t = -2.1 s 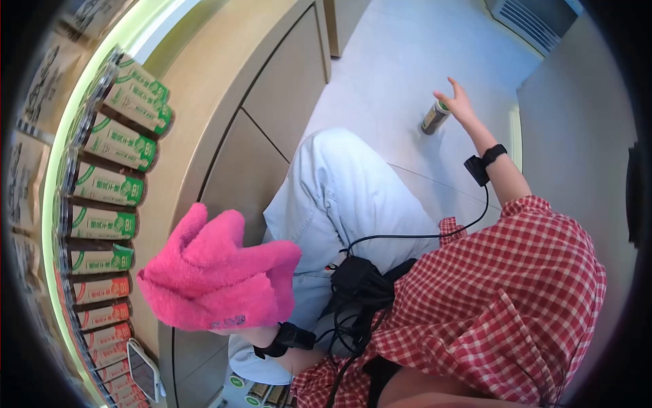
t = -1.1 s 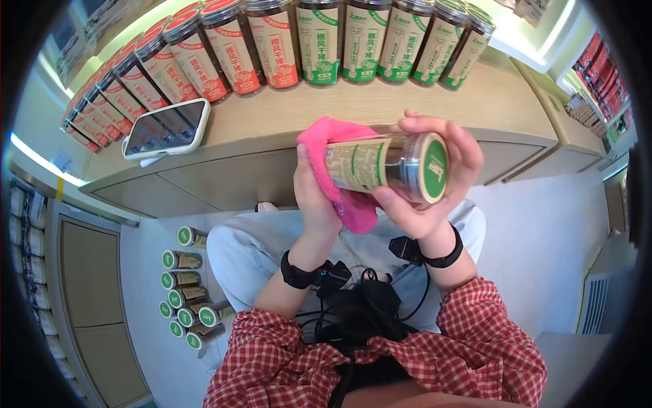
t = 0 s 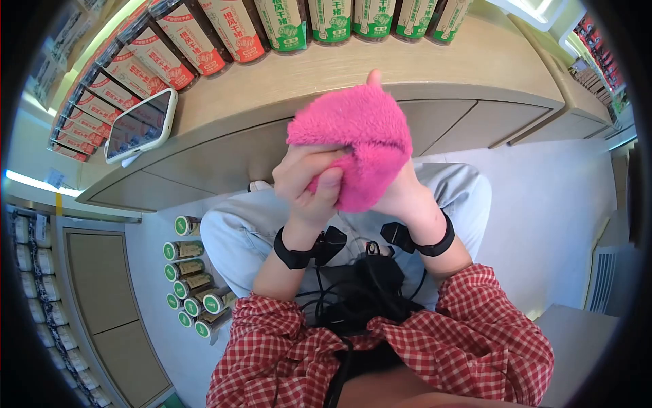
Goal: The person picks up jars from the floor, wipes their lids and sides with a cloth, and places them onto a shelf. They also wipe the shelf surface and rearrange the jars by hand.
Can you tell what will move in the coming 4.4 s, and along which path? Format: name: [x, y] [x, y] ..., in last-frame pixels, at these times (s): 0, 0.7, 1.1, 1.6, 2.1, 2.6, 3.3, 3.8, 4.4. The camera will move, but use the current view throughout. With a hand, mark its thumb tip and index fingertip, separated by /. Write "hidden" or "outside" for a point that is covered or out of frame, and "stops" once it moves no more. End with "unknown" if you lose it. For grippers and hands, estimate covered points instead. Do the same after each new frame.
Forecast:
pink cloth: [354, 138] [369, 165] [368, 148] [386, 154] [353, 152] [358, 169] [357, 160] [363, 163] [382, 163]
green-lidded jar: hidden hidden [393, 142] [447, 118] [420, 103] [425, 112] [505, 27] [483, 8] [482, 10]
left hand: [346, 171]/[341, 150] [385, 169]/[368, 140] [368, 140]/[346, 100] [410, 177]/[400, 130] [351, 127]/[346, 102] [331, 111]/[367, 113] [337, 111]/[367, 124] [345, 116]/[371, 126] [358, 135]/[380, 126]
right hand: [328, 173]/[332, 111] [352, 149]/[392, 63] [432, 92]/[415, 62] [501, 95]/[478, 68] [491, 85]/[451, 55] [478, 127]/[462, 41] [502, 21]/outside [482, 16]/outside [482, 73]/[508, 49]

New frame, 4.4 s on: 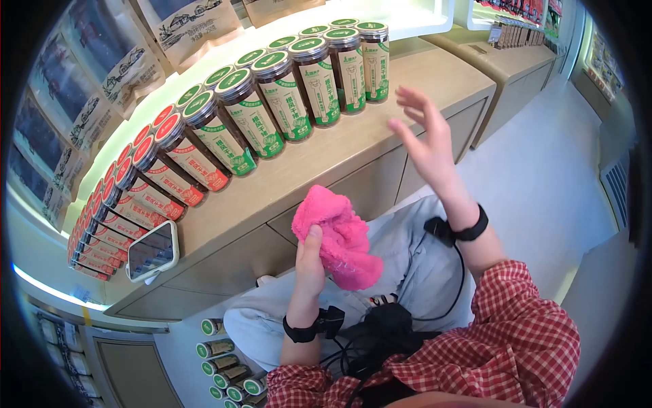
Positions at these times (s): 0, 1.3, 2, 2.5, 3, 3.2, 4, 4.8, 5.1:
pink cloth: [338, 237] [320, 235] [361, 239] [363, 239] [306, 225] [330, 190] [318, 233] [353, 230] [323, 218]
green-lidded jar: [257, 386] [257, 386] [257, 386] [197, 363] [308, 274] [328, 244] [330, 273] [333, 235] [372, 218]
left hand: [310, 224]/[329, 208] [300, 228]/[329, 207] [242, 389]/[231, 391] [204, 373]/[187, 373] [330, 288]/[287, 260] [338, 286]/[299, 256] [341, 264]/[319, 239] [317, 231]/[307, 204] [323, 223]/[326, 206]
right hand: [388, 126]/[402, 90] [336, 273]/[323, 231] [359, 203]/[352, 198] [368, 209]/[352, 196] [319, 234]/[319, 219] [340, 189]/[338, 185] [329, 247]/[326, 220] [326, 257]/[325, 221] [365, 243]/[359, 190]

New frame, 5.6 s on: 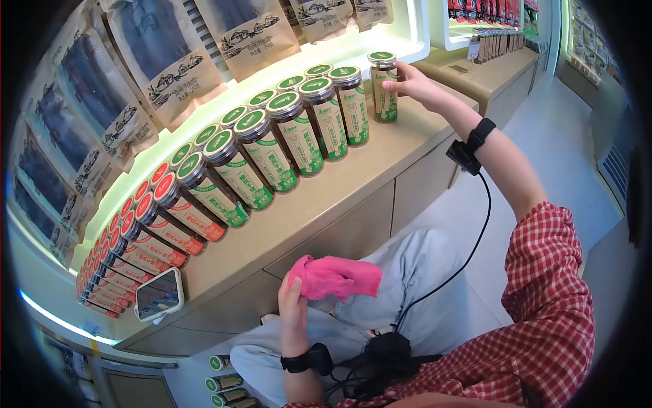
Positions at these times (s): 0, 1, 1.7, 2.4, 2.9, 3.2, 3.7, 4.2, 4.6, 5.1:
pink cloth: [332, 277] [333, 276] [417, 130] [500, 164] [471, 193] [474, 201] [333, 265] [294, 270] [328, 253] [357, 263]
green-lidded jar: [220, 362] [220, 362] [220, 362] [220, 362] [220, 362] [225, 364] [210, 367] [276, 340] [303, 322] [282, 315]
left hand: [295, 276]/[301, 260] [298, 273]/[304, 259] [318, 281]/[337, 273] [266, 297]/[284, 284] [210, 398]/[199, 398] [226, 362]/[207, 356] [222, 387]/[188, 379] [300, 359]/[249, 353] [325, 347]/[283, 343] [310, 324]/[211, 310]
right hand: [380, 83]/[382, 69] [418, 157]/[414, 145] [400, 141]/[389, 126] [504, 143]/[499, 138] [473, 185]/[470, 176] [469, 214]/[472, 191] [325, 311]/[296, 289] [283, 305]/[283, 283] [317, 251]/[309, 253] [333, 297]/[347, 269]

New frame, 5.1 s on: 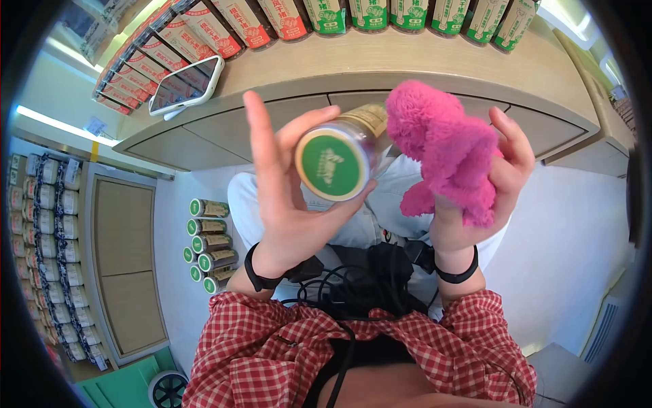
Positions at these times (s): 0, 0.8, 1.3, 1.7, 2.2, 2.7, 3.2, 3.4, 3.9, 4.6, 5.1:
pink cloth: [444, 151] [374, 47] [380, 53] [380, 53] [380, 53] [380, 53] [380, 53] [370, 51] [320, 150] [386, 129] [332, 104]
green-lidded jar: [346, 151] [319, 149] [374, 117] [575, 64] [541, 27] stops
green-lidded jar: [209, 208] [209, 208] [209, 208] [209, 208] [209, 208] [209, 208] [210, 208] [194, 195] [219, 188] [308, 165] [315, 171]
left hand: [367, 185]/[247, 94] [348, 174]/[256, 92] [370, 108]/[324, 50] [272, 119]/[285, 91] [159, 216]/[161, 206] [181, 232]/[164, 229] [207, 203]/[193, 197] [194, 196]/[175, 191] [287, 182]/[250, 150] [333, 187]/[279, 113] [325, 184]/[304, 136]
right hand: [437, 167]/[475, 144] [354, 67]/[337, 25] [372, 168]/[397, 80] [571, 64]/[584, 51] [541, 29]/[545, 10] [567, 90]/[578, 78] [389, 89]/[381, 63] [337, 65]/[337, 31] [283, 200]/[260, 164] [386, 133]/[387, 110] [352, 124]/[333, 85]

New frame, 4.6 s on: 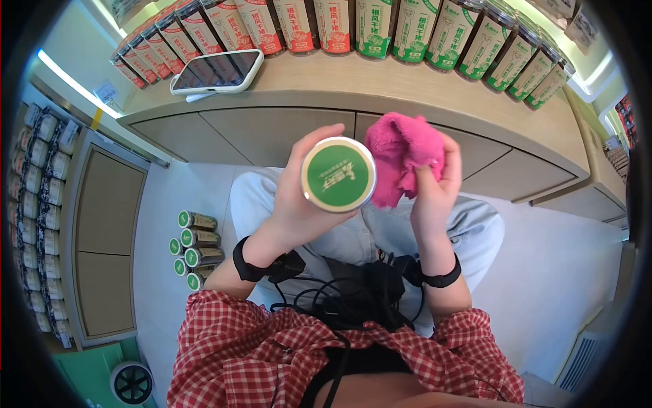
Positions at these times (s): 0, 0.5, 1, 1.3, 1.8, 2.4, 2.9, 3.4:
pink cloth: [403, 155] [366, 123] [388, 68] [418, 74] stops
green-lidded jar: [338, 174] [341, 182] [341, 121] [387, 95] [581, 126] [550, 90] hidden hidden
left hand: [361, 199]/[330, 121] [348, 196]/[342, 147] [317, 98]/[339, 77] [371, 66]/[384, 50] [421, 92]/[420, 59] [354, 126]/[323, 68] [135, 236]/[128, 233] [198, 217]/[187, 213]
right hand: [411, 158]/[415, 138] [389, 145]/[384, 107] [406, 93]/[399, 66] [421, 92]/[436, 53] [572, 132]/[588, 122] [543, 86]/[551, 69] [574, 131]/[580, 121] [503, 140]/[509, 118]

